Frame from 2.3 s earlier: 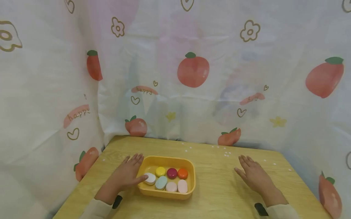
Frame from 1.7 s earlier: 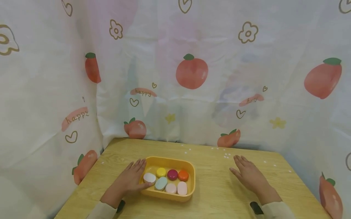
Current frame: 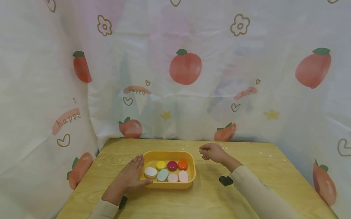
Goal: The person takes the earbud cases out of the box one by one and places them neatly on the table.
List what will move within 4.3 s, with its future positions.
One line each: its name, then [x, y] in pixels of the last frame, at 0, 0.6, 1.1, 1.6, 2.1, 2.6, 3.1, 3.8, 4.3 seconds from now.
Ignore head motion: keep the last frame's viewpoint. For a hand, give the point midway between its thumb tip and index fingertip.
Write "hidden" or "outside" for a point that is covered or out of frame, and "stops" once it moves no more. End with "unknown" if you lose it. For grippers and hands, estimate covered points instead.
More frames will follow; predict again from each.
orange round earbud case: [183, 165] [183, 165] [183, 165] [183, 165] [181, 166] [179, 167] [177, 167] [176, 167] [174, 163]
right hand: [205, 149] [193, 151] [187, 154] [184, 158] [183, 162] [183, 165] [184, 164] [182, 163] [179, 161]

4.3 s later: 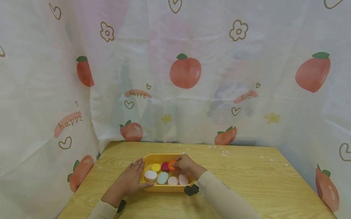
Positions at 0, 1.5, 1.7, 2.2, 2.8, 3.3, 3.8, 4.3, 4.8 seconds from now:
orange round earbud case: [173, 165] [186, 163] [190, 163] [199, 163] [205, 164] [205, 165] stops
right hand: [179, 164] [193, 161] [197, 161] [205, 161] [210, 162] [211, 163] stops

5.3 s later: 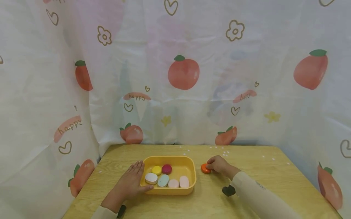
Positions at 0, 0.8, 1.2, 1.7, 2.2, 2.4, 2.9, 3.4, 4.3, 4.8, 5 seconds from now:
right hand: [213, 165] [211, 159] [207, 155] [196, 154] [188, 158] [186, 160] [180, 164] [177, 164] [173, 169] [171, 171] [170, 171]

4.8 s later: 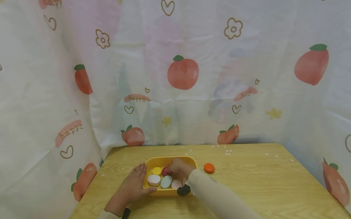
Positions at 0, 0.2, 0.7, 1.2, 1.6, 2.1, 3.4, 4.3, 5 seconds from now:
magenta round earbud case: [167, 172] [166, 172] [166, 172] [167, 170] [168, 170] [167, 170] [178, 166] [195, 163] [206, 163]
right hand: [173, 172] [173, 172] [174, 172] [174, 169] [174, 168] [174, 168] [185, 163] [202, 159] [212, 160]

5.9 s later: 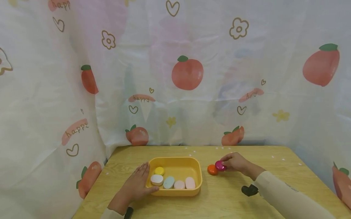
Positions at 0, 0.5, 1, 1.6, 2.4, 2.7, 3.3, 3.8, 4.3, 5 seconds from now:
right hand: [227, 162] [231, 164] [230, 166] [231, 165] [231, 167] [232, 164] [221, 157] [207, 156] [186, 158] [172, 160]

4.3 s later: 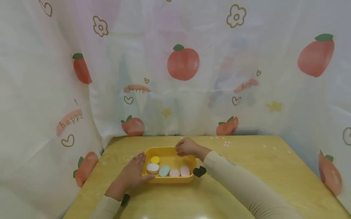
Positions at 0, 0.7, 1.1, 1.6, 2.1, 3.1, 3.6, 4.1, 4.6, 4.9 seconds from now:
yellow round earbud case: [155, 160] [155, 160] [155, 160] [155, 160] [151, 159] [150, 159] [153, 158] [156, 157] [161, 155] [166, 153]
right hand: [182, 148] [168, 150] [165, 152] [162, 153] [158, 156] [159, 157] [162, 155] [165, 153] [169, 152] [174, 150]

